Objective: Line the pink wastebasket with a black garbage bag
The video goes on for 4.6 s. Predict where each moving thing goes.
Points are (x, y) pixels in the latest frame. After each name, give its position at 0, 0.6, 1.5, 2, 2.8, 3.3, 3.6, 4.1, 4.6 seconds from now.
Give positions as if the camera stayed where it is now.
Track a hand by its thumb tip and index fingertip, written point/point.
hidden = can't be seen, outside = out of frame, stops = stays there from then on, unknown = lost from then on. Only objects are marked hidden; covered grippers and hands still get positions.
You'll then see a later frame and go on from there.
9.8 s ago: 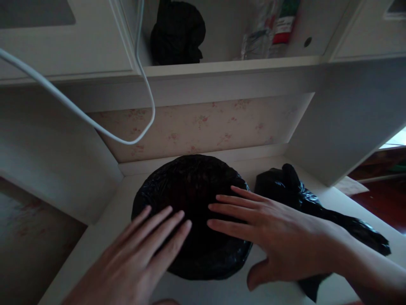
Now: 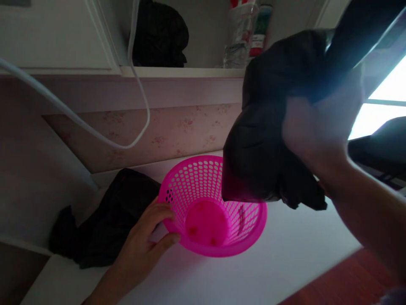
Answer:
pink plastic wastebasket: (211, 208) (203, 211) (221, 202) stops
black garbage bag with trash: hidden (229, 186) (214, 204) (221, 195) (215, 195) (215, 191) (216, 194) (213, 198) (217, 199)
left hand: (176, 232)/(175, 219) (176, 224)/(176, 214) (180, 214)/(182, 215) (227, 205)/(223, 199) (218, 198)/(214, 179) (210, 186)/(215, 188) (187, 189)/(194, 194) (189, 195)/(198, 196) (208, 198)/(206, 193)

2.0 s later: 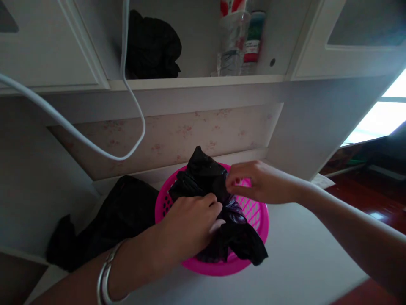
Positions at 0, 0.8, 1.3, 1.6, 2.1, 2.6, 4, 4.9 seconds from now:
black garbage bag with trash: (216, 208) (210, 207) (208, 204) (210, 207) (205, 212) (210, 213) (206, 207) (194, 208)
left hand: (222, 218)/(219, 211) (213, 210)/(209, 190) (203, 199)/(209, 200) (179, 202)/(186, 207) (181, 208)/(190, 209) (201, 211)/(200, 205) (203, 256)/(199, 217) (152, 230)/(171, 238)
right hand: (228, 188)/(227, 192) (216, 196)/(220, 201) (217, 190)/(225, 199) (235, 194)/(245, 204) (216, 220)/(205, 199) (212, 198)/(204, 200) (226, 190)/(222, 191) (213, 211)/(204, 211)

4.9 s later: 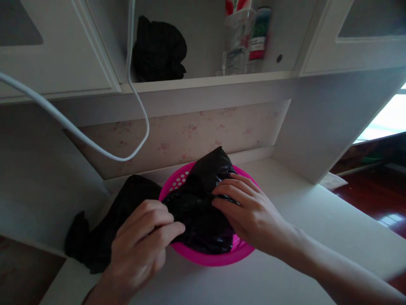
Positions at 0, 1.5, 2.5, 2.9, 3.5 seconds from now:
black garbage bag with trash: (203, 205) (221, 234) (228, 232) (211, 224) (214, 231)
left hand: (165, 224)/(183, 233) (133, 226)/(147, 219) (172, 182)/(173, 181) (180, 191)/(194, 174) (158, 214)/(163, 202)
right hand: (222, 208)/(213, 208) (301, 165)/(269, 175) unknown

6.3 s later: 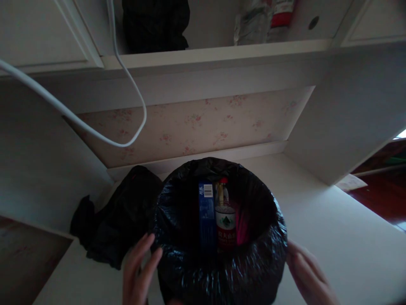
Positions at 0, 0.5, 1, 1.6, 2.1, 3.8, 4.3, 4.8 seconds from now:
pink plastic wastebasket: (219, 230) (215, 231) (219, 237) (216, 228) (217, 239) hidden hidden (233, 266)
black garbage bag with trash: (219, 233) (215, 233) (219, 243) (216, 234) (217, 242) hidden hidden (233, 266)
left hand: (171, 281)/(151, 244) (191, 271)/(187, 283) (144, 232)/(152, 225) (199, 165)/(196, 164) (197, 158)/(193, 164) unknown
right hand: (289, 250)/(272, 240) (260, 268)/(258, 280) (269, 177)/(268, 175) (225, 157)/(223, 159) (220, 157)/(219, 164) unknown

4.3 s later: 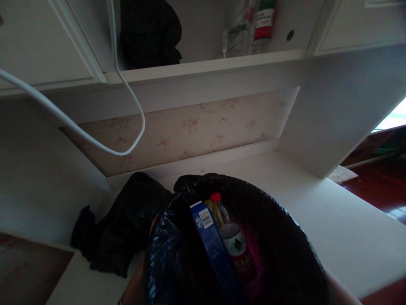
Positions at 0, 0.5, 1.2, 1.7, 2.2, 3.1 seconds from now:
pink plastic wastebasket: hidden (237, 259) (239, 273) (241, 258) (225, 234) (222, 232)
black garbage bag with trash: hidden (237, 259) (239, 277) (241, 261) (228, 240) (225, 235)

